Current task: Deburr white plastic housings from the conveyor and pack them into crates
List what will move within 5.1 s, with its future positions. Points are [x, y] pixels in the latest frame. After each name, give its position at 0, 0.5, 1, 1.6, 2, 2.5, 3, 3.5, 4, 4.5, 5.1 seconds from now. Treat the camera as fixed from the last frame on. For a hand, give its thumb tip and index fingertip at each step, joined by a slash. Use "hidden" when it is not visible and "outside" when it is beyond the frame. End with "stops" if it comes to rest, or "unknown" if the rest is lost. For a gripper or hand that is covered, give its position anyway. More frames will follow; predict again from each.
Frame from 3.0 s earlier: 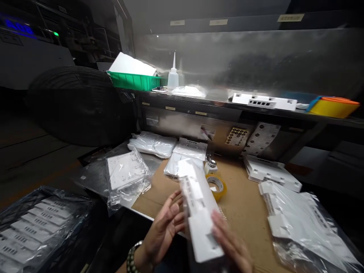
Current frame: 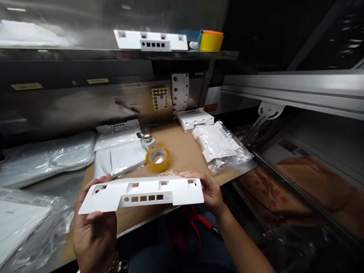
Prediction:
white plastic housing: [142, 194] [152, 201] [165, 201] [157, 184] [160, 186] [158, 187] [156, 192] [170, 191] [110, 212] [96, 209] [104, 206]
right hand: [191, 186]/[187, 177] [192, 189]/[190, 180] [199, 190]/[197, 183] [205, 184]/[208, 168] [208, 189]/[199, 181] [204, 192]/[198, 181] [198, 189]/[196, 177] [199, 188]/[199, 182] [164, 170]/[157, 166] [156, 160]/[154, 161] [149, 136]/[148, 138]

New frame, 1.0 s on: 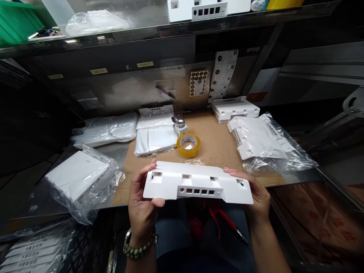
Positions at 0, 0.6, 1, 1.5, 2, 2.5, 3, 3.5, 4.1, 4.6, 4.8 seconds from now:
white plastic housing: [197, 184] [189, 167] [191, 170] [189, 170] [187, 175] [200, 177] [146, 180] [137, 174] [143, 173] [146, 169] [142, 169]
small white wiping pad: hidden hidden hidden hidden hidden hidden hidden hidden [181, 124] [162, 135] [120, 211]
left hand: [162, 200]/[152, 167] [139, 181]/[147, 166] [142, 191]/[148, 169] [143, 187]/[148, 167] [156, 171]/[156, 169] [167, 180]/[170, 179] [113, 180]/[125, 164] [103, 174]/[122, 158] [116, 170]/[130, 156] [124, 164]/[135, 153] [127, 164]/[126, 151]
right hand: [233, 185]/[232, 177] [241, 180]/[249, 164] [244, 187]/[232, 175] [240, 188]/[233, 175] [231, 184]/[230, 171] [231, 183]/[232, 177] [194, 156]/[188, 151] [186, 146]/[184, 147] [182, 121]/[181, 123] [162, 136]/[161, 132] [129, 213]/[120, 210]

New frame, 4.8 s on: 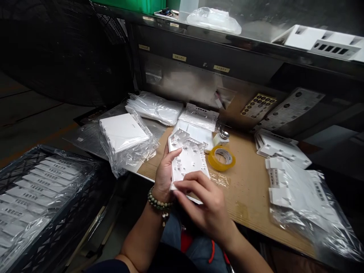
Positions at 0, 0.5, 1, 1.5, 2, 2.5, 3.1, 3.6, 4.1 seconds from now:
white plastic housing: [189, 159] [192, 161] [185, 161] [179, 161] [179, 166] [183, 183] [195, 182] [191, 194] [194, 166]
small white wiping pad: [173, 187] [180, 193] [187, 190] [248, 182] [229, 183] [247, 159] [239, 160] [200, 159] [213, 161]
right hand: [179, 194]/[175, 187] [186, 196]/[182, 193] [189, 196]/[186, 195] [249, 185]/[248, 184] [233, 188]/[229, 184] [253, 164]/[250, 159] [244, 163]/[242, 161] [203, 166]/[202, 165] [212, 171]/[212, 174]

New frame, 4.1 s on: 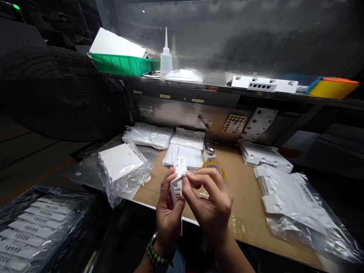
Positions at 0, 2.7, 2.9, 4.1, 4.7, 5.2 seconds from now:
white plastic housing: [178, 182] [109, 249] [114, 247] hidden [249, 209] [263, 218]
red air blow gun: hidden hidden outside [216, 270] stops
left hand: [184, 192]/[174, 176] [104, 266]/[102, 259] [96, 272]/[98, 260] unknown

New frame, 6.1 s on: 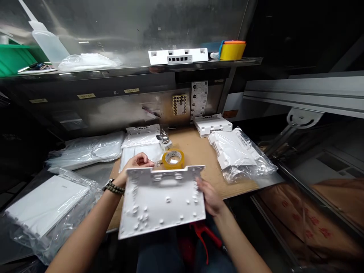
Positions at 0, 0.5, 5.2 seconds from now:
white plastic housing: [163, 200] [165, 178] [232, 144]
left hand: [154, 163]/[146, 163] [144, 158]/[145, 147] [137, 208]/[130, 180]
right hand: [196, 178]/[192, 178] [187, 171]/[181, 171] [202, 190]/[201, 181]

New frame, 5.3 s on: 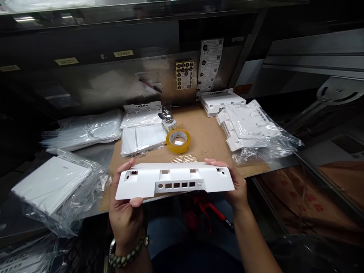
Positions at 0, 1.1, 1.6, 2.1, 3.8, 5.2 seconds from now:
white plastic housing: [175, 180] hidden [129, 189] [135, 186] [151, 182] [168, 176]
small white wiping pad: hidden hidden [182, 145] [154, 188] [198, 156] [209, 154]
right hand: [213, 175]/[212, 165] [178, 141]/[177, 141] [181, 148]/[179, 137] [160, 188]/[156, 182] [197, 155]/[192, 155] [211, 152]/[208, 156]

